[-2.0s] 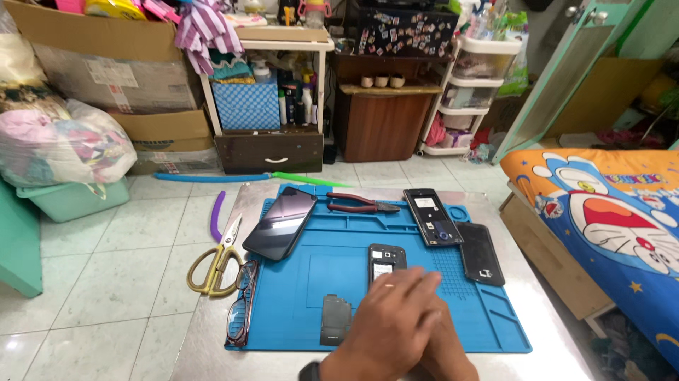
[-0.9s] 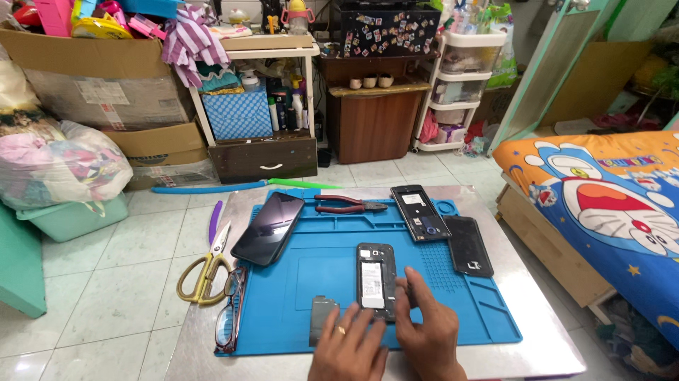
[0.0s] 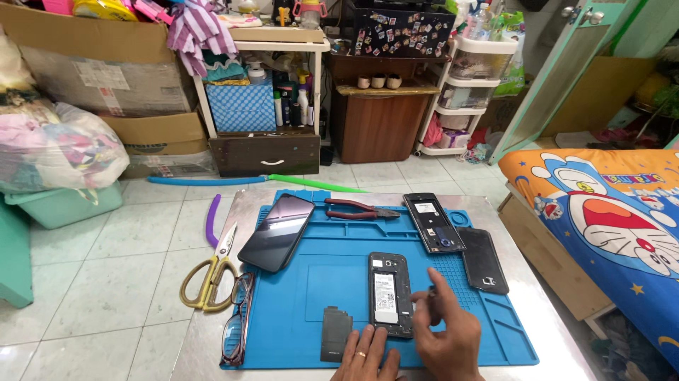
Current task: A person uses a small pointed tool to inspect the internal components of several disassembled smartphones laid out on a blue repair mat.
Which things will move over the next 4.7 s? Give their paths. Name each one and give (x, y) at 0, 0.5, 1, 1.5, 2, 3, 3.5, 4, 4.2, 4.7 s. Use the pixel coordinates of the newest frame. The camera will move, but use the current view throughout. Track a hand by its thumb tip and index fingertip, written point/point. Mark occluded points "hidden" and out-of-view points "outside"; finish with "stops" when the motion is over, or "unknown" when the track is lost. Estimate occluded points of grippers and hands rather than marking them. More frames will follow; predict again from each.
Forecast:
left hand: (410, 372)/(394, 354) (401, 365)/(393, 356) (400, 358)/(393, 358) (400, 360)/(393, 357) (400, 359)/(393, 358) (400, 363)/(394, 358) (400, 363)/(394, 358) (406, 380)/(392, 358) (404, 377)/(394, 358) outside/(401, 350)

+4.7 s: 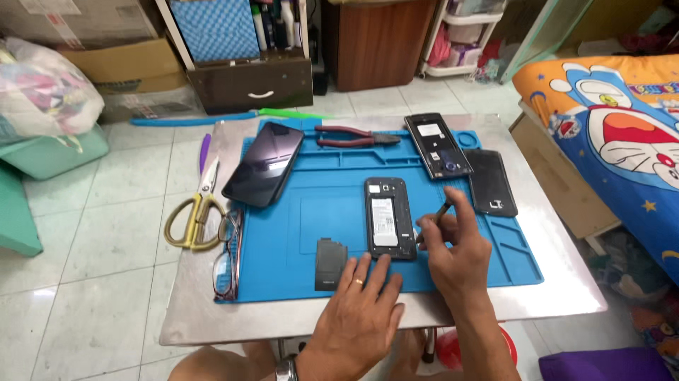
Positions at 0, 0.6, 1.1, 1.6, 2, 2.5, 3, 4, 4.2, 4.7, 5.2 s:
small dark precision screwdriver: (436, 218) (445, 226) (427, 225) (424, 224) (430, 210) (422, 223) (420, 225) (412, 222) (412, 222) (415, 222) (422, 227)
left hand: (405, 314)/(400, 280) (412, 342)/(406, 278) (408, 343)/(405, 276) (408, 340)/(405, 275) (406, 344)/(407, 277) (414, 284)/(406, 272) (412, 287)/(411, 275) (410, 286)/(409, 271) (410, 290)/(411, 272) (411, 292)/(408, 275) (414, 320)/(407, 278)
right hand: (426, 226)/(442, 197) (441, 219)/(462, 197) (423, 225)/(441, 200) (419, 225)/(432, 203) (411, 219)/(439, 189) (407, 221)/(425, 200) (409, 226)/(420, 205) (404, 232)/(412, 203) (404, 232)/(414, 201) (403, 230)/(418, 204) (405, 234)/(429, 201)

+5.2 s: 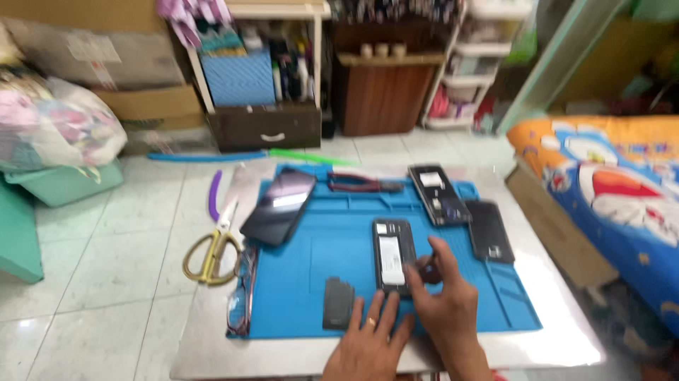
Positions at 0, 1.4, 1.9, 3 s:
left hand: (419, 358)/(412, 315) (416, 333)/(412, 313) stops

